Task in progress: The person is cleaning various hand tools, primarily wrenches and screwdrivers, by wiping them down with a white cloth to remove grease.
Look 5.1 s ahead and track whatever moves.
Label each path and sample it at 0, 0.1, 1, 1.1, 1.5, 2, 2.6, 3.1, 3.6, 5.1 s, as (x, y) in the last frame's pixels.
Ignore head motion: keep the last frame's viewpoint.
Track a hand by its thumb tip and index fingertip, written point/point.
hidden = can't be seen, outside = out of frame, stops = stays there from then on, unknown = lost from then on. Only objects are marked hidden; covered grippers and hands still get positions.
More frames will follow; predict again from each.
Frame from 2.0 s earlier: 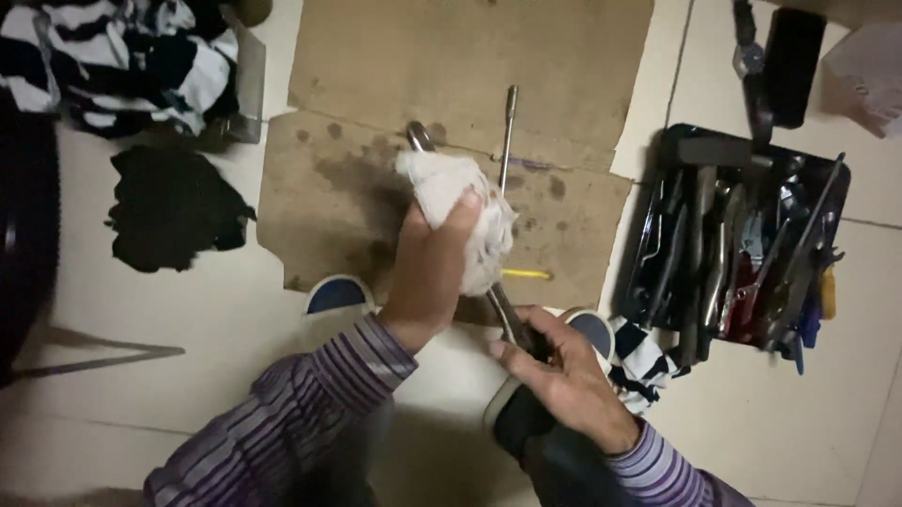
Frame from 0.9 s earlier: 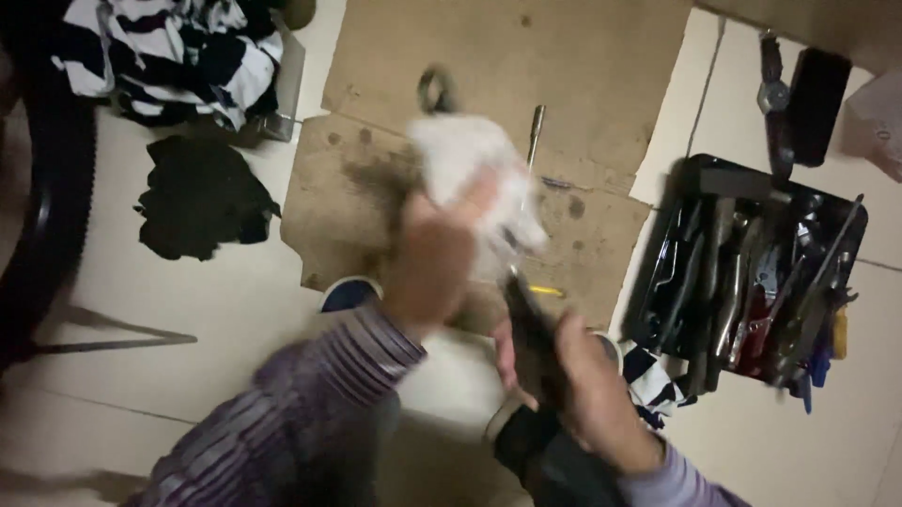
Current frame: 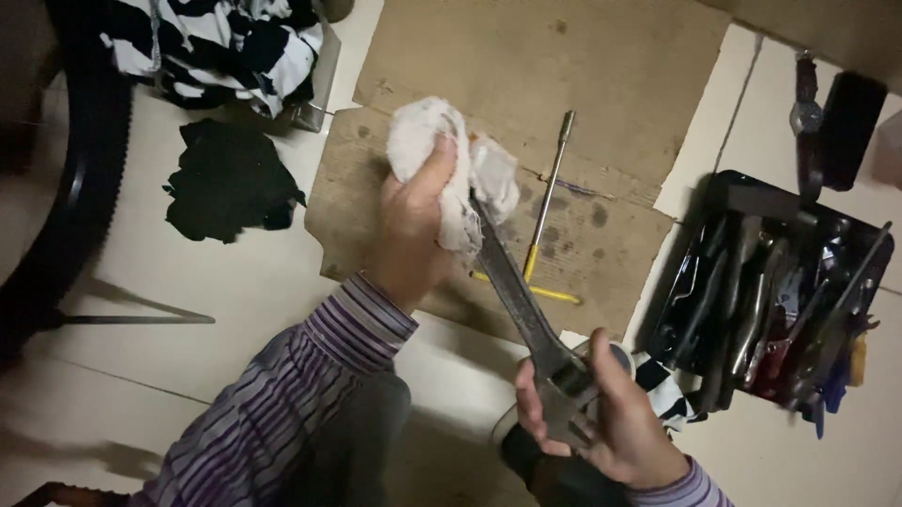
large adjustable wrench: (503, 275) (487, 282) (446, 283) (446, 288) (487, 312) (515, 266) (479, 258) (493, 260) (495, 260) (483, 285)
white cloth: (450, 166) (427, 173) (382, 192) (375, 200) (409, 221) (431, 220) (472, 236) (493, 242) (495, 245) (423, 184)
left hand: (453, 160)/(466, 133) (447, 186)/(428, 133) (346, 153)/(385, 148) (341, 155)/(373, 158) (425, 225)/(424, 213) (439, 245)/(413, 181) (470, 210)/(491, 205) (491, 219)/(505, 241) (496, 226)/(512, 255) (439, 199)/(429, 153)
right hand: (601, 326)/(522, 377) (569, 333)/(506, 369) (508, 360)/(500, 402) (514, 354)/(497, 396) (592, 344)/(538, 395) (578, 339)/(533, 357) (515, 316)/(503, 349) (573, 283)/(493, 321) (576, 276)/(495, 325) (565, 313)/(491, 364)

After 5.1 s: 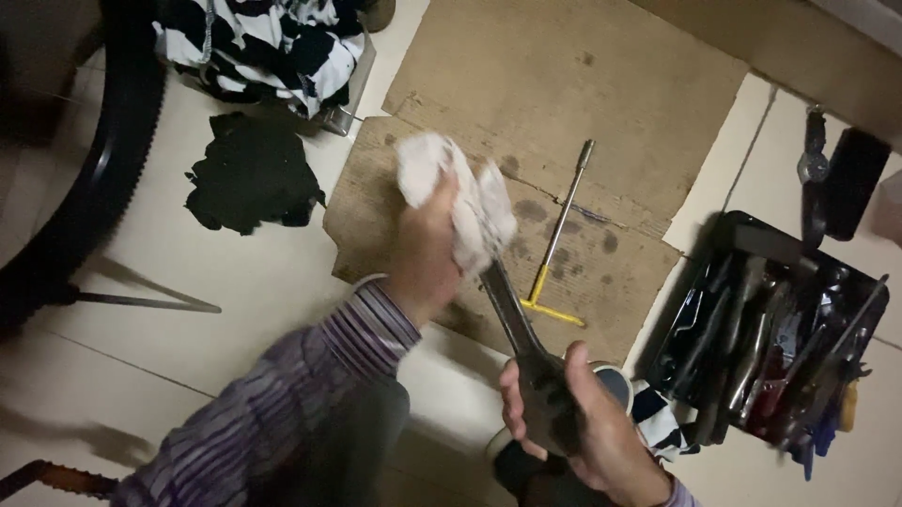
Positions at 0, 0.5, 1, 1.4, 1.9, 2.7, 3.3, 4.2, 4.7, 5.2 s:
large adjustable wrench: (506, 301) (508, 299) (530, 289) (540, 248) (508, 262) (508, 260) (515, 277) (498, 288) (520, 331) (530, 320)
white cloth: (458, 197) (459, 192) (502, 238) (483, 249) (498, 239) (491, 225) (474, 232) (435, 192) (442, 260) (444, 244)
left hand: (472, 213)/(467, 168) (464, 194)/(465, 155) (505, 237)/(521, 227) (462, 208)/(503, 197) (501, 235)/(524, 230) (495, 209)/(519, 205) (478, 218)/(478, 199) (436, 180)/(447, 175) (450, 267)/(436, 242) (447, 263)/(456, 227)
right hand: (585, 338)/(505, 380) (592, 330)/(504, 374) (601, 322)/(512, 361) (575, 325)/(533, 350) (573, 308)/(506, 343) (565, 306)/(515, 342) (493, 349)/(561, 308) (511, 385)/(544, 358) (567, 405)/(603, 349) (573, 390)/(605, 344)

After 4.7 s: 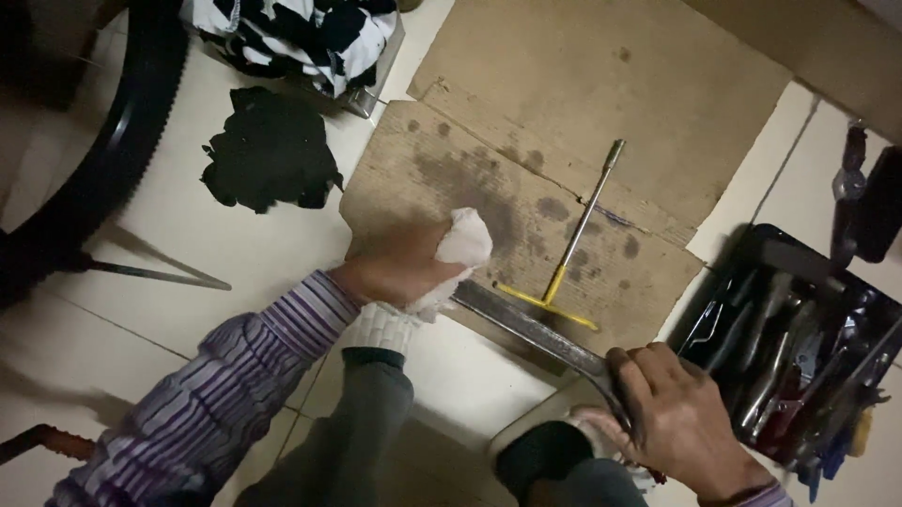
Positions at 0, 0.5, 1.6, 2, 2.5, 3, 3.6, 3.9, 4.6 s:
large adjustable wrench: (528, 331) (539, 321) (531, 307) (502, 300) (526, 308) (522, 300) (513, 308) (531, 308) (514, 330)
white cloth: (454, 253) (459, 238) (444, 225) (447, 227) (448, 211) (464, 203) (475, 193) (468, 192) (427, 231)
left hand: (462, 262)/(449, 235) (461, 258)/(471, 221) (365, 168)/(469, 166) (377, 159)/(482, 156) (399, 148)/(477, 145) (418, 157)/(473, 155) (468, 169)/(501, 174) (464, 199)/(479, 155) (427, 240)/(435, 200)
right hand: (572, 410)/(612, 356) (578, 394)/(614, 350) (585, 406)/(527, 398) (578, 354)/(500, 383) (603, 369)/(518, 394) (593, 360)/(510, 382) (590, 353)/(497, 378) (632, 357)/(540, 408) (618, 343)/(544, 409)

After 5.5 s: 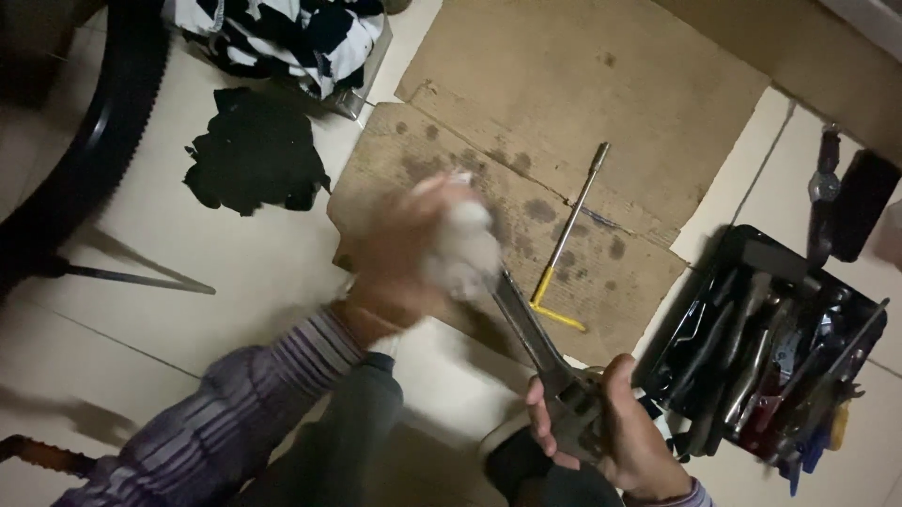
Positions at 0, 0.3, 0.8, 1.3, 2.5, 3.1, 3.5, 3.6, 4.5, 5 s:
large adjustable wrench: (524, 327) (506, 332) (510, 328) (511, 353) (518, 312) (519, 322) (536, 336) (548, 340) (518, 353) (485, 331)
white cloth: (459, 244) (523, 346) (537, 344) (517, 319) (481, 200) (474, 221) (464, 230) (458, 248) (446, 241) (401, 197)
left hand: (469, 259)/(460, 196) (536, 336)/(543, 325) (541, 330)/(541, 315) (540, 335)/(518, 303) (458, 175)/(505, 196) (467, 192)/(485, 186) (466, 214)/(466, 203) (463, 248)/(473, 209) (461, 229)/(462, 223) (398, 157)/(416, 155)
right hand: (628, 351)/(529, 393) (595, 358)/(519, 401) (608, 361)/(521, 397) (621, 368)/(525, 412) (588, 372)/(512, 381) (610, 369)/(515, 394) (660, 378)/(551, 422) (681, 384)/(573, 426) (626, 407)/(551, 435) (584, 390)/(514, 416)

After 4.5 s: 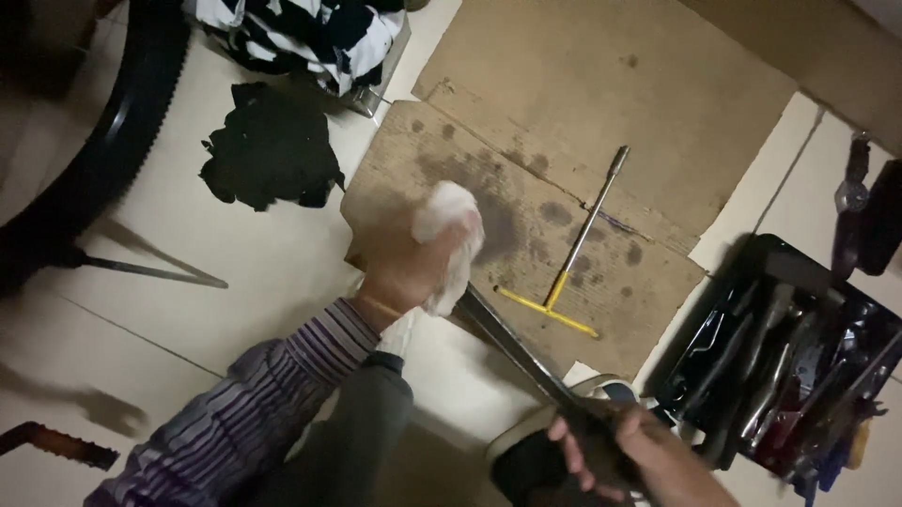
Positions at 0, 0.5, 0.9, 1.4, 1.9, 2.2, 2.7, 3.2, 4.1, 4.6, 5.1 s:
large adjustable wrench: (521, 356) (488, 334) (508, 340) (530, 330) (511, 315) (529, 323) (538, 296) (515, 298) (527, 271) (591, 254) (618, 237)
white cloth: (450, 242) (404, 197) (425, 216) (510, 285) (477, 234) (488, 233) (449, 226) (456, 228) (480, 237) (477, 259) (511, 309)
left hand: (464, 230)/(466, 223) (401, 156)/(420, 154) (395, 189)/(428, 177) (475, 238)/(509, 291) (465, 204)/(492, 215) (477, 207)/(504, 222) (407, 185)/(452, 180) (415, 190)/(460, 177) (451, 224)/(487, 213) (419, 211)/(469, 194) (478, 251)/(516, 256)
right hand: (631, 415)/(554, 439) (589, 396)/(516, 421) (625, 392)/(546, 413) (626, 381)/(532, 400) (554, 364)/(518, 392) (606, 369)/(524, 388) (568, 411)/(558, 384) (514, 410)/(552, 364) (535, 384)/(538, 364) (579, 374)/(561, 349) (564, 347)/(574, 321)

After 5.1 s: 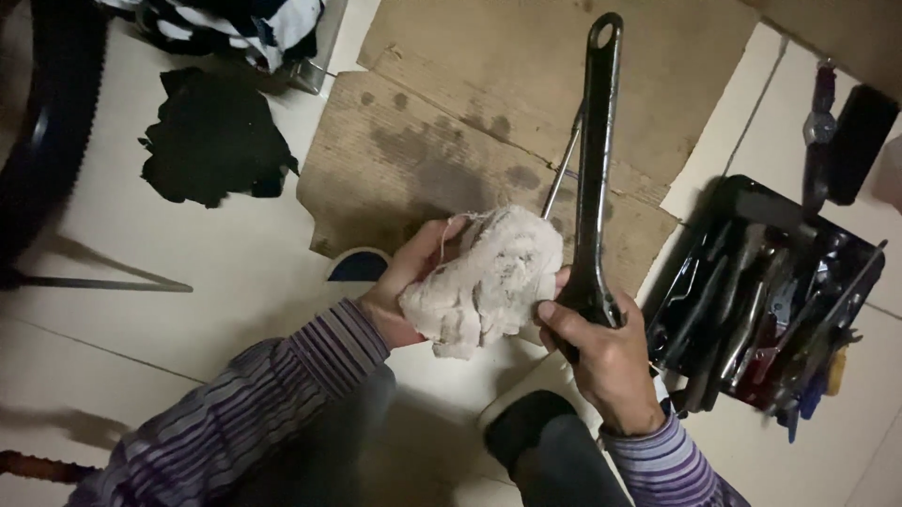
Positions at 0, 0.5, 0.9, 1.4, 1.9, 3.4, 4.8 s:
large adjustable wrench: (593, 190) (631, 169) (606, 189) (636, 181) (493, 244) (487, 259) (559, 311)
white cloth: (486, 279) (518, 281) (518, 286) (478, 266) (465, 230) (469, 172) (500, 351)
left hand: (446, 221)/(488, 222) (485, 272)/(500, 247) (490, 268)/(508, 268) (452, 230)/(483, 229) (417, 193)/(450, 181) (424, 151)/(466, 160) (524, 328)/(502, 332)
right hand: (545, 313)/(554, 284) (579, 302)/(594, 278) (532, 320)/(566, 303) (589, 292)/(591, 284) (509, 338)/(529, 319) (502, 360)/(482, 346) (543, 280)/(556, 289)

